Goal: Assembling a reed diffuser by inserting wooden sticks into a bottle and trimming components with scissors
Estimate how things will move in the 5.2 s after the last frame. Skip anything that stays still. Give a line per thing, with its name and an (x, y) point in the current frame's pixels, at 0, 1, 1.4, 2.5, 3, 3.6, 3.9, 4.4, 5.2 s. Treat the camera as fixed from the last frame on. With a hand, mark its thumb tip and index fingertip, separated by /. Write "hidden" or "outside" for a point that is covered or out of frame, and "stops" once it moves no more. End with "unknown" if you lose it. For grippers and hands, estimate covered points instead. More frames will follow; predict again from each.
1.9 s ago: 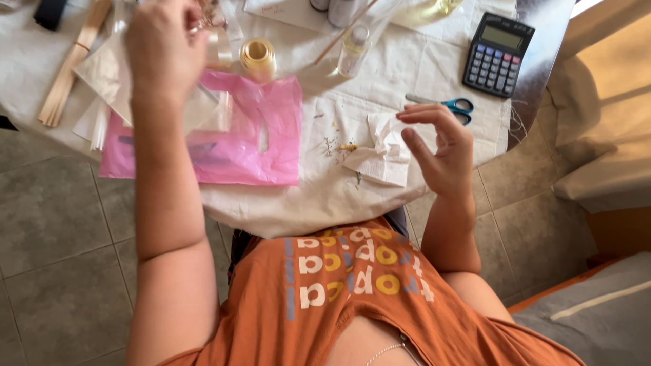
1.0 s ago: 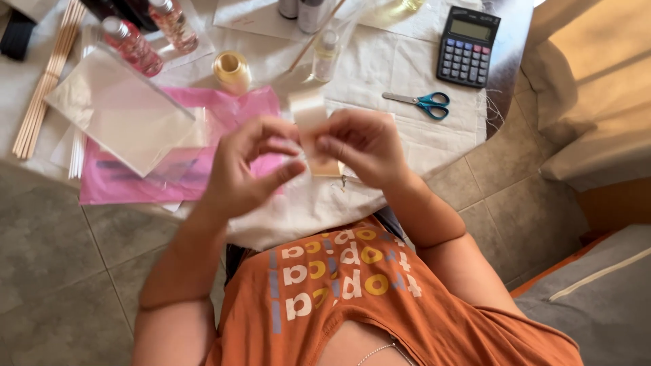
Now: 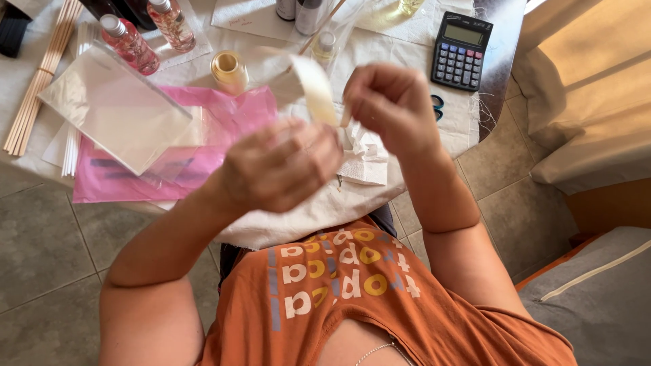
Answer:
wide cream ribbon piece: (315, 89) (183, 86) (144, 85) stops
thin cream ribbon strip: (346, 114) (381, 55) (379, 95) hidden outside (304, 8) (299, 24) (314, 40) (319, 37)
left hand: (337, 150)/(340, 152) (219, 54)/(196, 25) (329, 56)/outside outside/(282, 6) (314, 10)/outside outside/(269, 9) (283, 23)/(278, 28) (313, 53)/(319, 57) (331, 59)/(326, 70)
right hand: (350, 93)/(354, 102) (457, 61)/(432, 76) (392, 72)/(399, 69) (409, 23)/(410, 16) (345, 8)/(337, 7) (353, 14)/(348, 10) (357, 29)/(365, 37) (335, 47)/(343, 54) (319, 52)/(319, 55)

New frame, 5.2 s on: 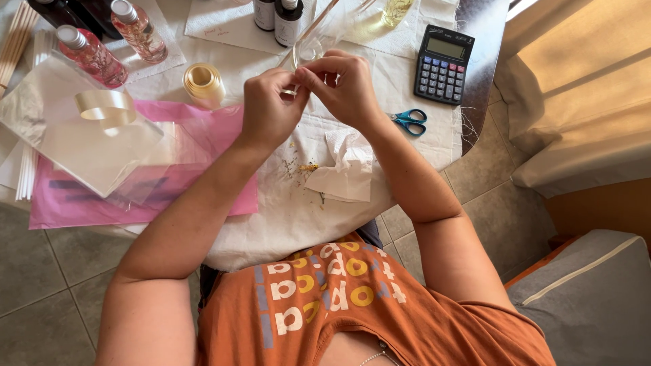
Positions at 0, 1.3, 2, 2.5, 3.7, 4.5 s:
thin cream ribbon strip: (298, 56) (304, 56) (315, 59) (305, 60) (304, 50) (313, 52)
left hand: (311, 78)/(305, 89) (308, 68)/(307, 59) (309, 63)/(309, 56) (304, 66)/(291, 69) (288, 58)/(289, 58) (286, 30)/(290, 46)
right hand: (297, 72)/(298, 74) (312, 72)/(311, 71) (315, 68)/(317, 71) (311, 67)/(317, 73) (328, 50)/(334, 53) (326, 55)/(335, 57)

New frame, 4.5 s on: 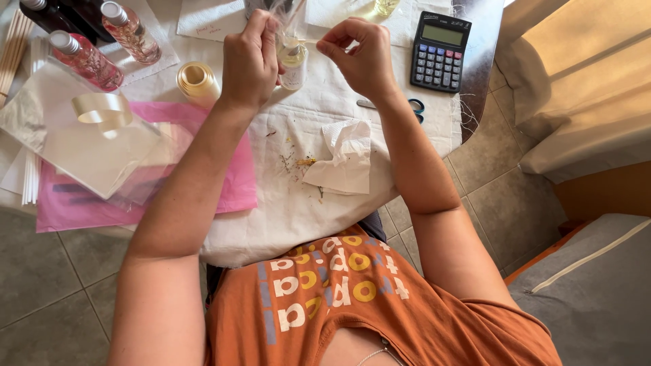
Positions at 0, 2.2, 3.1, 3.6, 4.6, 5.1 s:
thin cream ribbon strip: (303, 42) (283, 50) (290, 68) (286, 70) (287, 57) (300, 56)
small clear diffuser bottle in cellophane: (292, 66) (292, 66) (292, 66) (291, 79) (296, 81) (300, 74)
few wooden reed sticks: (286, 10) (272, 43) (297, 28) (290, 25) stops
left hand: (273, 20)/(278, 37) (285, 16)/(291, 29) (288, 67)/(295, 45) (277, 69)/(283, 57) (296, 53)/(294, 52) (281, 70)/(280, 66)
right hand: (317, 44)/(326, 46) outside (303, 89)/outside (292, 93)/(291, 65) (301, 88)/(293, 55) (305, 81)/(305, 60)

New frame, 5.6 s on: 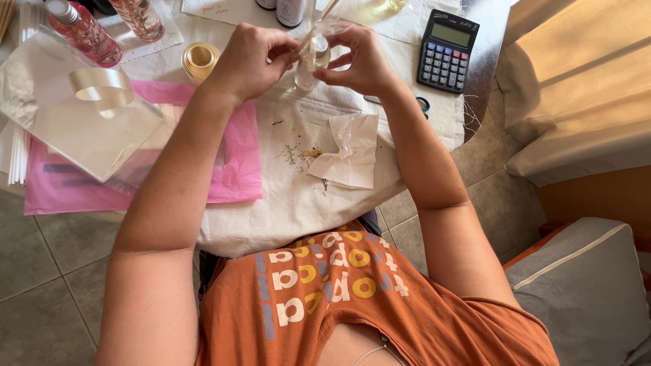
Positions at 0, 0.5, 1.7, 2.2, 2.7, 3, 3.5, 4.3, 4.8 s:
thin cream ribbon strip: (308, 53) (308, 57) (317, 41) (312, 55) (308, 55) (308, 59) (319, 63) (316, 57) (317, 54)
left hand: (300, 57)/(305, 50) (303, 48)/(310, 38) (294, 72)/(287, 81) (319, 71)/(322, 85) (321, 68)/(319, 83) (325, 77)/(311, 80) (317, 83)/(320, 83) (320, 75)/(327, 56) (320, 62)/(325, 27)
right hand: (311, 74)/(311, 46) (314, 61)/(320, 38) (331, 31)/(335, 40) (318, 57)/(317, 61) (316, 51)/(348, 65) (310, 68)/(309, 72) (325, 67)/(326, 74) (318, 71)/(323, 71) (321, 67)/(320, 60)

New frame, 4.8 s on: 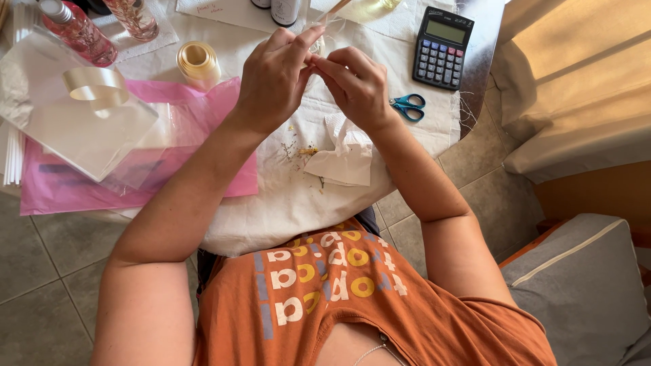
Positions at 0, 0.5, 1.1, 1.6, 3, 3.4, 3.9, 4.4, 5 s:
thin cream ribbon strip: (313, 53) (315, 57) (311, 54) (320, 54) (315, 51) (309, 46) (299, 41) (304, 41) (302, 36)
left hand: (316, 60)/(320, 26) (312, 58)/(306, 49) (317, 53)/(303, 58) (313, 57)/(316, 59) (310, 53)/(304, 61) (288, 47)/(278, 52) (243, 39)/(250, 27) (299, 46)/(288, 46) (281, 56)/(290, 41)
right hand: (317, 66)/(316, 59) (329, 53)/(327, 61) (312, 65)/(318, 76) (324, 51)/(329, 64) (316, 58)/(328, 67) (329, 45)/(334, 47) (343, 40)/(345, 45) (314, 41)/(321, 42) (315, 39)/(317, 35)

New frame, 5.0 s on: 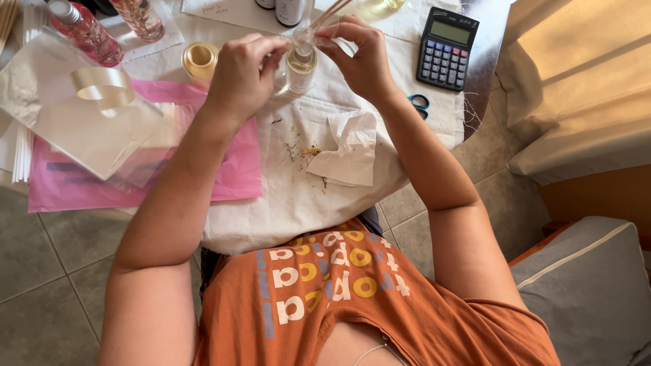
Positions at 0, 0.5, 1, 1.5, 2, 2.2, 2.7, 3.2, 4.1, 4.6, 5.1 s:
thin cream ribbon strip: (301, 38) (311, 43) (335, 32) (337, 39) (336, 52) (332, 52) (328, 44) (325, 42) (310, 26) (295, 34) (334, 29)
small clear diffuser bottle in cellophane: (300, 70) (300, 70) (300, 70) (300, 70) (300, 70) (300, 70) (300, 70) (300, 70) (300, 70) (312, 56) (315, 41)
left hand: (280, 57)/(290, 43) (307, 13)/(301, 33) (324, 26)/outside (332, 35)/(332, 42) (322, 42)/(322, 54) (320, 34)/(320, 48) (323, 41)/(318, 62) (315, 29)/(307, 62) (289, 67)/(282, 56) (285, 57)/(290, 31) (307, 65)/(327, 43)
right hand: (315, 40)/(316, 36) (313, 44)/(318, 46) (351, 44)/(350, 30) (336, 51)/(333, 52) (339, 55)/(339, 64) (335, 56)/(337, 62) (334, 61)/(335, 66) (329, 58)/(329, 64) (361, 1)/(360, 17) (299, 71)/(329, 2) (332, 55)/(338, 56)

